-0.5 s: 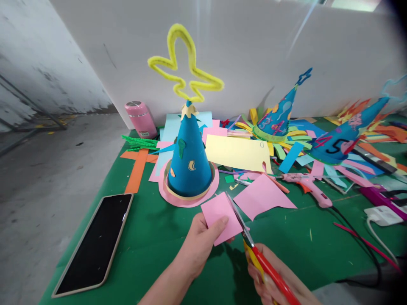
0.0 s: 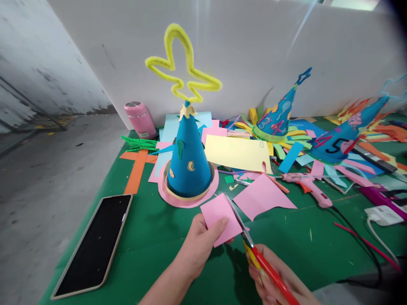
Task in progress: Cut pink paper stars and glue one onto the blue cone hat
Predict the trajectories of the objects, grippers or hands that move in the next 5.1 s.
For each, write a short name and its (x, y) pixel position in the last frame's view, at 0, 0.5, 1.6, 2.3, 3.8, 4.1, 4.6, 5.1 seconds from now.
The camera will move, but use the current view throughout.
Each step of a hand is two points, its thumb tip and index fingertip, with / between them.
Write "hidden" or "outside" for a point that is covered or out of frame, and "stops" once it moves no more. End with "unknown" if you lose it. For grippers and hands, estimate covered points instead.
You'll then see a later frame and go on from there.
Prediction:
red and yellow handled scissors: hidden (256, 242) (258, 207) (261, 203) (275, 207) stops
small pink paper piece: (222, 219) (223, 219) (233, 222) (229, 216) (232, 219) (233, 217) stops
left hand: (231, 218)/(234, 225) (230, 218)/(235, 227) (236, 224)/(239, 226) (228, 214)/(233, 225) (230, 219)/(239, 216) (232, 220)/(247, 218) (231, 218)/(248, 219) (237, 223)/(249, 228)

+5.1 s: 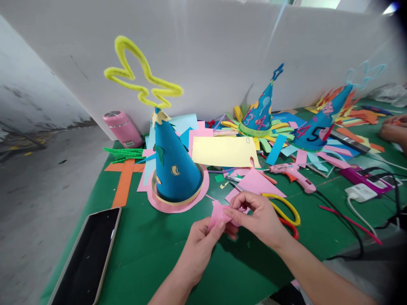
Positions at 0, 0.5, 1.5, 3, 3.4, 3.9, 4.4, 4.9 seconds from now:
small pink paper piece: (220, 214) (220, 211) (218, 215) (208, 209) (208, 210) (209, 209) (211, 211) (202, 207)
left hand: (226, 221)/(238, 224) (222, 216)/(233, 216) (224, 221)/(226, 228) (216, 215)/(217, 216) (216, 216)/(217, 218) (216, 214)/(217, 218) (213, 213)/(214, 215) (216, 213)/(218, 222)
right hand: (227, 210)/(236, 216) (228, 213)/(231, 215) (228, 215)/(231, 222) (218, 211)/(220, 219) (222, 211)/(223, 221) (226, 213)/(220, 224) (238, 206)/(230, 208) (218, 212)/(219, 226)

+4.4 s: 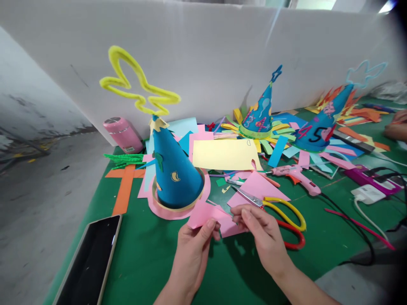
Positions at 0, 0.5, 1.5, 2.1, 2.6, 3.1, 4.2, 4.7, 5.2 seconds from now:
small pink paper piece: (213, 218) (203, 214) (216, 213) (210, 220) (209, 219) (216, 215) (220, 218) (223, 213) (215, 214)
left hand: (215, 220)/(216, 222) (218, 220)/(221, 229) (213, 220)/(218, 223) (213, 217)/(217, 228) (214, 216)/(217, 230) (207, 212)/(211, 224) (216, 222)/(216, 227) (222, 223)/(223, 227) (222, 221)/(223, 235)
right hand: (241, 212)/(232, 215) (220, 219)/(221, 233) (231, 217)/(234, 230) (232, 223)/(236, 235) (224, 221)/(228, 231) (225, 221)/(233, 228) (234, 220)/(241, 226) (236, 215)/(243, 220) (225, 221)/(234, 229)

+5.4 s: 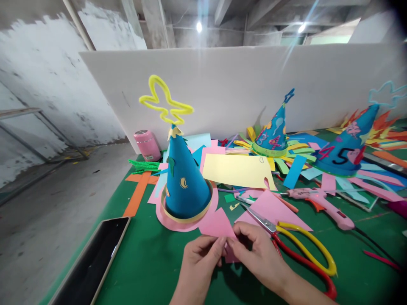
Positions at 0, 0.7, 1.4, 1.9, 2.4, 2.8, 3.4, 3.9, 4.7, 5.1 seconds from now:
red and yellow handled scissors: (275, 230) (275, 230) (275, 230) (277, 231) (279, 230) (280, 265) (259, 283) (260, 286) (262, 284) (262, 283)
small pink paper piece: (220, 228) (221, 229) (218, 229) (218, 233) (214, 235) (212, 232) (202, 229) stops
left hand: (226, 238)/(226, 252) (217, 230)/(216, 246) (220, 232)/(219, 244) (219, 233)/(217, 245) (217, 232)/(220, 242) (213, 230)/(214, 235) (209, 227)/(212, 227) (210, 228)/(212, 227) stops
right hand: (229, 239)/(239, 251) (229, 241)/(242, 252) (227, 239)/(236, 253) (284, 236)/(281, 228) (296, 239)/(290, 233) (294, 296)/(273, 261) outside/(259, 296) outside outside/(260, 291) outside/(262, 290)

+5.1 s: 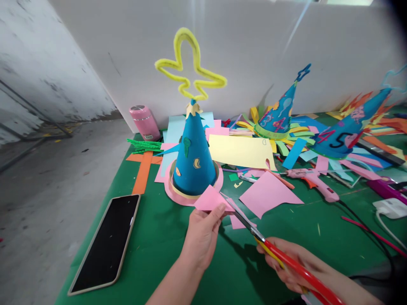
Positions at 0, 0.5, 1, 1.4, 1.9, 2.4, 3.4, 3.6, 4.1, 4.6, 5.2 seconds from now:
red and yellow handled scissors: (265, 241) (264, 243) (264, 244) (264, 245) (265, 246) (266, 247) (266, 246) (267, 247) (268, 248) (271, 247) (295, 225)
small pink paper piece: (216, 203) (216, 203) (216, 204) (217, 204) (218, 205) (219, 206) (222, 209) (223, 209) (225, 210) (228, 209) (241, 221)
left hand: (226, 203)/(226, 200) (226, 204)/(225, 199) (227, 205)/(228, 201) (228, 206)/(229, 203) (230, 207)/(233, 204) (231, 209)/(234, 205) (236, 213)/(240, 205) (238, 214)/(240, 205) (240, 217)/(241, 205) (239, 215)/(242, 220) (247, 226)/(252, 234)
right hand: (280, 264)/(264, 246) (282, 269)/(263, 250) (285, 265)/(263, 249) (286, 271)/(263, 253) (290, 271)/(266, 260) (289, 271)/(265, 259) (291, 270)/(268, 262) (291, 270)/(266, 256) (294, 271)/(268, 260) (291, 269)/(270, 262) (281, 245)/(277, 236)

